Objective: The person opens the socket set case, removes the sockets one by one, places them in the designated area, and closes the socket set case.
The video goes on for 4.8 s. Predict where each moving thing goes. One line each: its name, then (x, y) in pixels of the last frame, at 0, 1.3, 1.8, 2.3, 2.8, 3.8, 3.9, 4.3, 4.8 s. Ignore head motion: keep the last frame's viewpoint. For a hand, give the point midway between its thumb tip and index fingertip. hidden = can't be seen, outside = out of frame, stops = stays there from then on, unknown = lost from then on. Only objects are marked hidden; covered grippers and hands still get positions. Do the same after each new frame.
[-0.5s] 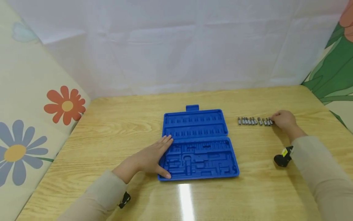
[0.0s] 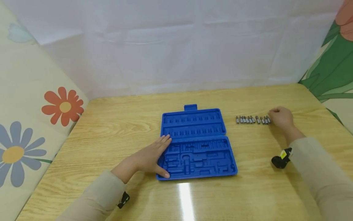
blue plastic socket set case: (196, 144) (194, 140) (194, 138) (194, 136) (195, 146) stops
left hand: (160, 155) (159, 153) (148, 125) (144, 114) (151, 134) (176, 153) (182, 153) (187, 154) (187, 154)
right hand: (257, 112) (210, 114) (211, 113) (213, 115) (214, 131) (204, 142) stops

